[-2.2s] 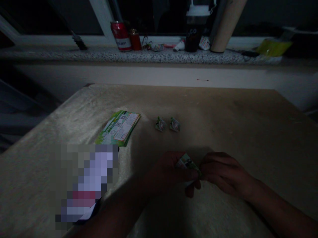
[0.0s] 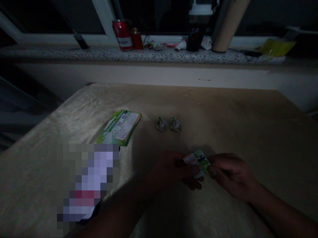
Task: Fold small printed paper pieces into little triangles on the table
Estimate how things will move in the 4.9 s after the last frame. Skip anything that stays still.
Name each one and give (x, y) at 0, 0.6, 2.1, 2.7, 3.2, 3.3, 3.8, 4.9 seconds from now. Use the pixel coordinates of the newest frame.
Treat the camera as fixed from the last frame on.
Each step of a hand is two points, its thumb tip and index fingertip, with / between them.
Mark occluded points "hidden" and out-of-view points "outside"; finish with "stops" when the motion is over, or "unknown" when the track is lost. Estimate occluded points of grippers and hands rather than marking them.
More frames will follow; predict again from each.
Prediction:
small green and white printed paper piece: (197, 163) (200, 169) (201, 183) (201, 177) (202, 168) (202, 168) (202, 164) (200, 165)
left hand: (205, 169)/(202, 172) (202, 166)/(202, 172) (202, 176)/(209, 177) (207, 172)/(203, 186) (202, 167)/(203, 177) (202, 166)/(203, 176) (196, 173)/(202, 160) (209, 188)/(205, 186)
right hand: (208, 168)/(218, 182) (207, 171)/(222, 184) (205, 173)/(220, 184) (207, 169)/(216, 181) (209, 162)/(216, 175) (209, 162)/(216, 175) (209, 157)/(217, 171) (205, 160)/(211, 173)

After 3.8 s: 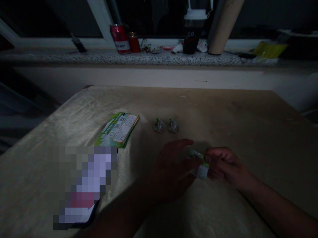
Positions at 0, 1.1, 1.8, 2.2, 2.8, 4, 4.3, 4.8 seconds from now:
small green and white printed paper piece: (199, 165) (198, 166) (199, 169) (200, 170) (186, 160) (196, 172) (198, 179) (196, 180)
left hand: (194, 174)/(200, 161) (206, 188)/(203, 186) (203, 179)/(204, 178) (197, 172)/(203, 168) (195, 160)/(193, 167) (201, 173)/(200, 173) (199, 173)/(201, 172) (195, 171)/(191, 173)
right hand: (207, 157)/(214, 171) (202, 160)/(209, 173) (201, 162)/(206, 174) (200, 160)/(210, 171) (200, 163)/(201, 180) (203, 172)/(212, 185) (203, 171)/(214, 185) (202, 168)/(211, 181)

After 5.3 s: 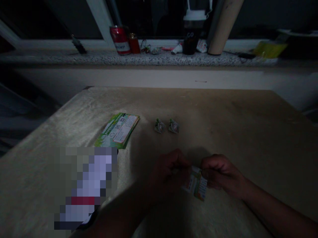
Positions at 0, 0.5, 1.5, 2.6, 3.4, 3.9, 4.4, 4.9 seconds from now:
small green and white printed paper piece: (195, 182) (195, 182) (197, 167) (191, 153) (188, 156) (187, 161) (190, 164) (188, 164)
left hand: (191, 172)/(187, 173) (191, 170)/(186, 171) (193, 165)/(194, 172) (195, 160)/(198, 163) (194, 157)/(195, 173) (190, 155)/(194, 157) (190, 159)/(195, 162) (190, 157)/(190, 167)
right hand: (200, 173)/(211, 184) (201, 172)/(210, 183) (203, 164)/(212, 178) (200, 158)/(202, 171) (196, 161)/(197, 177) (192, 166)/(192, 180) (193, 168)/(198, 182) (194, 168)/(205, 182)

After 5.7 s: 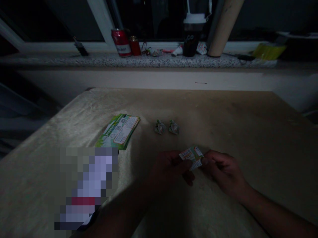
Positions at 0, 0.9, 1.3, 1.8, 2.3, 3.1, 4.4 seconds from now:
small green and white printed paper piece: (192, 158) (186, 157) (186, 157) (184, 157) (189, 168) (190, 165) (190, 164)
left hand: (196, 161)/(193, 168) (197, 163)/(192, 170) (195, 162)/(191, 168) (195, 162)/(189, 165) (195, 175)/(191, 156) (192, 175)/(188, 159) (193, 176)/(187, 156)
right hand: (203, 158)/(207, 173) (194, 166)/(195, 179) (195, 164)/(193, 178) (196, 162)/(196, 178) (200, 172)/(194, 171) (200, 164)/(198, 162) (196, 168)/(199, 164)

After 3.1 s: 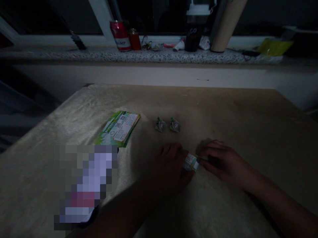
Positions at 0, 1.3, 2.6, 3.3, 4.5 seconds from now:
left hand: (192, 173)/(188, 157) (193, 174)/(187, 154) (193, 174)/(187, 151) (191, 173)/(185, 159) (177, 162)/(180, 163)
right hand: (200, 162)/(199, 160) (196, 166)/(199, 162) (189, 149)/(195, 153) (194, 175)/(186, 155) (195, 170)/(186, 155)

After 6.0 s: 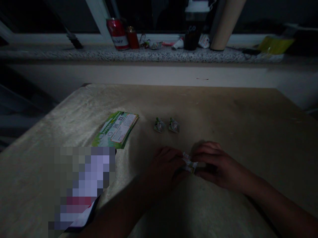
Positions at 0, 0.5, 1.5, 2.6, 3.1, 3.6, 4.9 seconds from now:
left hand: (188, 172)/(189, 167) (181, 166)/(180, 169) (179, 157)/(177, 159) (180, 156)/(179, 156) (183, 161)/(185, 155) stops
right hand: (196, 172)/(191, 166) (197, 165)/(194, 166) (193, 155)/(196, 161) (192, 155)/(195, 162) (191, 155)/(195, 162) (191, 157)/(195, 161) (202, 152)/(202, 157)

